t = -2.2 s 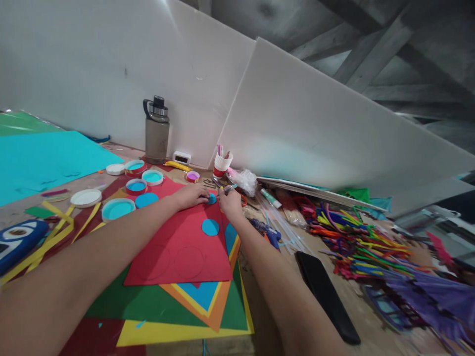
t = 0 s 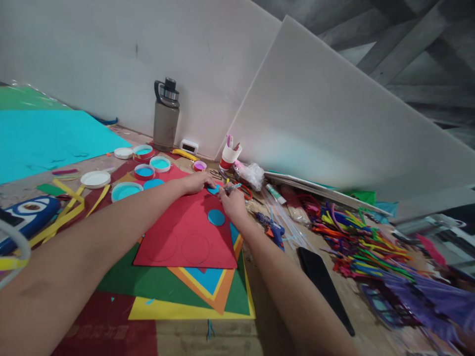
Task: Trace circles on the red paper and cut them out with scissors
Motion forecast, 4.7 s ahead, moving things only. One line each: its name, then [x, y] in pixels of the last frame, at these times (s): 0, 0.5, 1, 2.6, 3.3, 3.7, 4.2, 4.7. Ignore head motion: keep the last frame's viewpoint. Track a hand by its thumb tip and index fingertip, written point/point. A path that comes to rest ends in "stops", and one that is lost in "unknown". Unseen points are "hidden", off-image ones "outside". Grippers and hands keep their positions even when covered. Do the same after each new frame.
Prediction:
teal and white pen: [233, 187] [240, 187] [238, 187] [227, 163] [223, 166] [228, 167] [234, 172] [236, 170]
left hand: [203, 185]/[217, 190] [206, 186]/[215, 191] [206, 186]/[214, 190] [205, 196]/[214, 192] [206, 197]/[213, 193] [206, 197]/[215, 193] [206, 195]/[216, 192] [210, 198]/[212, 193]
right hand: [221, 188]/[219, 193] [227, 187]/[226, 191] [228, 187]/[226, 191] [214, 169]/[214, 176] [213, 171]/[213, 179] [218, 172]/[217, 179] [225, 175]/[224, 179] [225, 174]/[225, 178]

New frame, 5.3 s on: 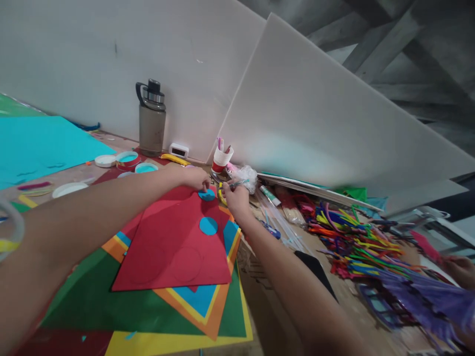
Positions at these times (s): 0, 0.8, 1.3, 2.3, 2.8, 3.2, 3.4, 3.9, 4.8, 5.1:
teal and white pen: [237, 183] [209, 170] [204, 171] [232, 170] [218, 194] [213, 194] [215, 195] [225, 197] [266, 214] [275, 207]
blue paper circle: [206, 195] [208, 195] [208, 195] [208, 196] [203, 196] [202, 195] [201, 194] [206, 194] [208, 190] [206, 172]
left hand: [200, 188]/[208, 191] [223, 231]/[214, 207] [226, 231]/[214, 207] [202, 195]/[204, 195] [206, 186]/[206, 187] unknown
right hand: [224, 182]/[223, 186] [201, 178]/[203, 186] [199, 181]/[200, 185] [220, 169]/[218, 176] [204, 192]/[202, 192] [202, 194]/[199, 194] [204, 195]/[200, 197] [210, 197]/[209, 201] [247, 205]/[243, 207] [262, 199]/[256, 201]

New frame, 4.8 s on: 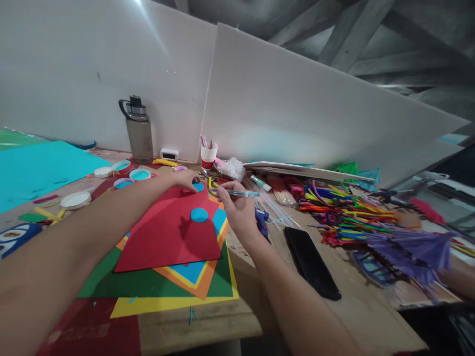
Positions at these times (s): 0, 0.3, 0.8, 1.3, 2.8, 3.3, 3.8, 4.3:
teal and white pen: [239, 194] [250, 188] [244, 194] [218, 205] [229, 194] [224, 196] [222, 197] [217, 203]
blue paper circle: [198, 186] [193, 170] [181, 189] [163, 199] [165, 193] [177, 220] [184, 207] [171, 195]
blue paper circle: [199, 215] [199, 215] [199, 215] [199, 215] [220, 198] [215, 201] [215, 202] [212, 205]
left hand: [197, 192]/[201, 183] [193, 175]/[193, 164] [179, 195]/[184, 183] [161, 204]/[170, 190] [162, 193]/[174, 184] [172, 225]/[183, 213] [181, 213]/[188, 200] [173, 199]/[174, 185]
right hand: [220, 188]/[219, 191] [237, 183]/[234, 186] [231, 189]/[227, 187] [215, 202]/[208, 203] [216, 203]/[223, 189] [214, 206]/[219, 191] [212, 206]/[218, 191] [210, 210]/[214, 195]

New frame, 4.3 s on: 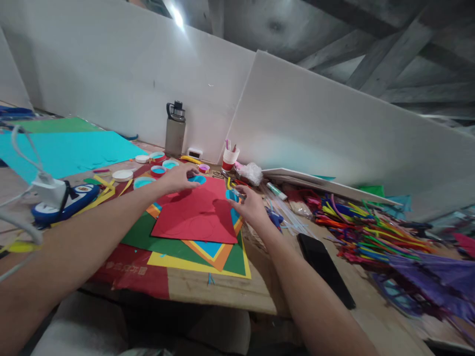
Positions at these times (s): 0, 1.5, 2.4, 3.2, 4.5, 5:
teal and white pen: [236, 195] [231, 201] stops
blue paper circle: [198, 180] [201, 192] stops
left hand: [200, 184]/[200, 173] [200, 184]/[200, 187] [193, 160]/[197, 169] [185, 154]/[188, 165] [203, 195]/[202, 185] [203, 196]/[203, 181]
right hand: [229, 200]/[234, 188] [227, 203]/[230, 193] stops

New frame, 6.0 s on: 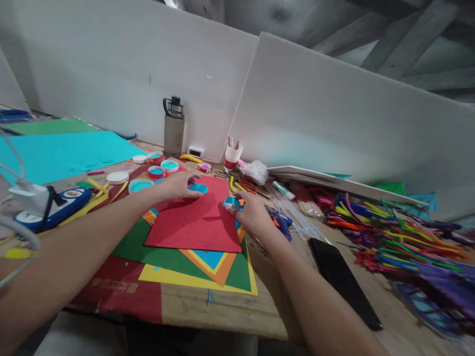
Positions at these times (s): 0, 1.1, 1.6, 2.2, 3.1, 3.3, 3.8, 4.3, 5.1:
teal and white pen: [230, 205] [234, 204] [231, 205] [231, 204] [230, 202] [219, 190] [201, 195] [240, 171] [244, 176]
blue paper circle: [198, 189] [201, 190] [198, 188] [196, 182] [185, 178] [183, 189] [181, 222] [198, 173] [198, 179]
blue paper circle: [231, 202] [235, 200] [233, 201] [233, 201] [227, 195] [215, 187] [199, 195] stops
left hand: [202, 195]/[202, 176] [204, 195]/[204, 179] [201, 193]/[202, 177] [199, 187]/[199, 173] [188, 182]/[186, 171] [182, 194]/[184, 187] [172, 225]/[186, 217] [198, 177]/[198, 170] [203, 182]/[202, 179]
right hand: [232, 208]/[231, 196] [234, 206]/[235, 193] [234, 207]/[234, 193] [234, 206]/[234, 193] [226, 201]/[229, 189] [213, 193]/[217, 179] [197, 201]/[199, 186] [232, 170]/[230, 172] unknown

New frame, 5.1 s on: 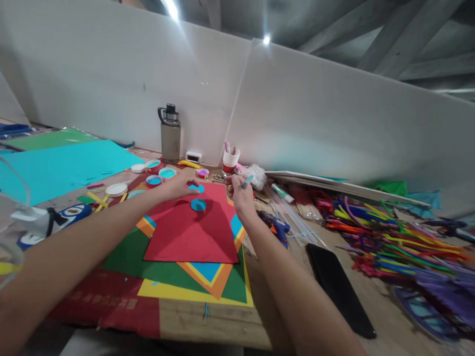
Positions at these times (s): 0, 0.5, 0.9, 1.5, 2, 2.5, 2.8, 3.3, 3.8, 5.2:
teal and white pen: [240, 186] [243, 190] [240, 200] [239, 200] [238, 200] [237, 200] [238, 199] [238, 199] hidden [225, 199]
left hand: [201, 192]/[200, 188] [200, 207]/[201, 200] [196, 188]/[196, 188] [198, 202]/[200, 202] [199, 204]/[200, 203] [199, 205]/[202, 205] [200, 207]/[202, 207] [200, 207]/[202, 206] [200, 206]/[203, 206] [199, 199]/[202, 203]

